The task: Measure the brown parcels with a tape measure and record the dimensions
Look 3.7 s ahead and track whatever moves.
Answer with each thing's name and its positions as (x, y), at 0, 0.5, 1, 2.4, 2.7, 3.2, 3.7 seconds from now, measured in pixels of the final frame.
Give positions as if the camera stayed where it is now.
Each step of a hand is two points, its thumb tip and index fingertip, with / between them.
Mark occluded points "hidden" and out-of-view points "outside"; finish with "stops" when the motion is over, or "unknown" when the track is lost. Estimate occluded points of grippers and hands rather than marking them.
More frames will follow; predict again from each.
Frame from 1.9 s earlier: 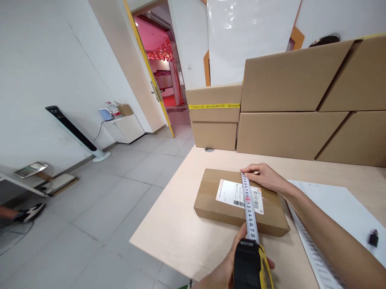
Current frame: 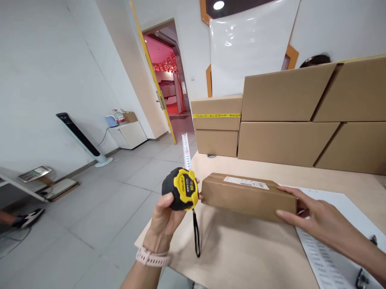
yellow and black tape measure: (180, 189) (208, 224) (212, 205) (214, 207) stops
small brown parcel with white label: (249, 197) (245, 174) stops
left hand: (176, 192)/(184, 170) (193, 233)/(219, 188) (202, 199)/(228, 185) (203, 198)/(227, 184) (203, 199)/(228, 191) stops
right hand: (278, 209)/(276, 189) (270, 159)/(273, 170) (257, 169)/(254, 148) (253, 146)/(243, 154) stops

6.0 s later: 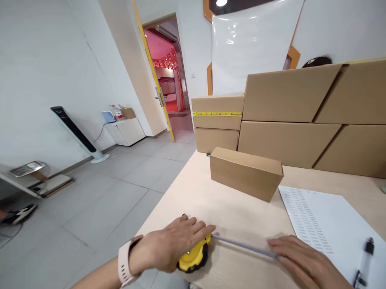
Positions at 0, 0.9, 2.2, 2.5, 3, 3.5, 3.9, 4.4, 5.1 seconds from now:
yellow and black tape measure: (194, 254) (202, 226) stops
small brown parcel with white label: (245, 173) (244, 172) (240, 188) stops
black and clear pen: (366, 262) (366, 262) (375, 271) outside outside outside outside stops
right hand: (280, 261)/(268, 255) (293, 176)/(277, 174) (358, 248)/(356, 247) outside (340, 228)/(334, 232) (337, 238)/(361, 259) (335, 241)/(359, 260) stops

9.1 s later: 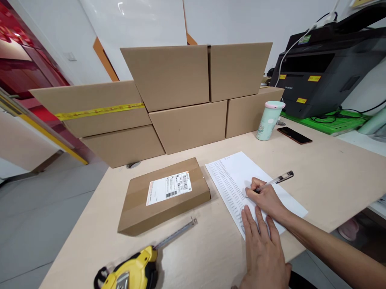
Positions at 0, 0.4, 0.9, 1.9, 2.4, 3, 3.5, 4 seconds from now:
yellow and black tape measure: (131, 275) (131, 275) (131, 275) (85, 204) (70, 217) (64, 218) (63, 220) (61, 222)
black and clear pen: (272, 181) (270, 190) (259, 185) stops
left hand: (292, 259)/(268, 217) (295, 262)/(269, 217) outside (68, 204)/(81, 199) (58, 211)/(69, 210) (48, 216)/(63, 216) (47, 216)/(63, 215) (46, 220)/(58, 216)
right hand: (246, 188)/(257, 193) (267, 176)/(258, 173) (252, 194)/(246, 186) (176, 166)/(183, 161) (198, 171)/(203, 171) (195, 172)/(198, 170) stops

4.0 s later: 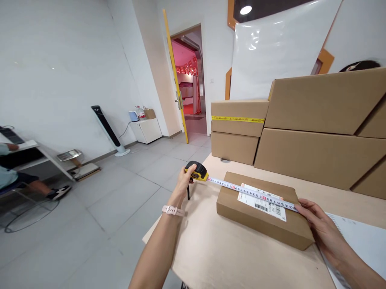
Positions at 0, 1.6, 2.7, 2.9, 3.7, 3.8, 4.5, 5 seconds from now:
yellow and black tape measure: (197, 171) (196, 174) outside outside outside outside outside outside
right hand: (295, 201)/(296, 201) (294, 204)/(297, 201) (305, 164)/(300, 162) (271, 173)/(270, 172) (262, 180)/(265, 182) stops

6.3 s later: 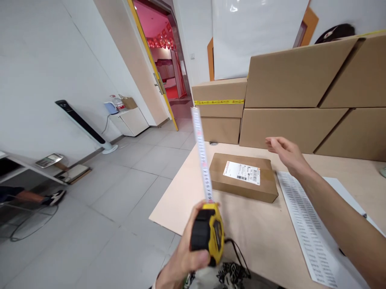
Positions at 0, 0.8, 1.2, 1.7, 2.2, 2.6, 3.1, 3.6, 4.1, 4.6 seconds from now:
yellow and black tape measure: (207, 234) (192, 187) (195, 179) (215, 252) (233, 269) (242, 239) (238, 223) stops
small brown parcel with white label: (242, 177) (243, 170) (239, 165) (234, 171) stops
left hand: (205, 257)/(208, 201) (188, 189)/(195, 172) (194, 179)/(200, 164) (222, 230)/(231, 229) (235, 262)/(240, 228) (247, 254)/(249, 210) (233, 214)/(246, 205) (228, 212)/(247, 206) stops
right hand: (271, 139)/(265, 141) (273, 188)/(276, 173) (261, 163)/(265, 157) (282, 149)/(275, 139) (248, 129)/(247, 131) (237, 147)/(241, 152) (239, 151)/(243, 154) (237, 153)/(243, 154) stops

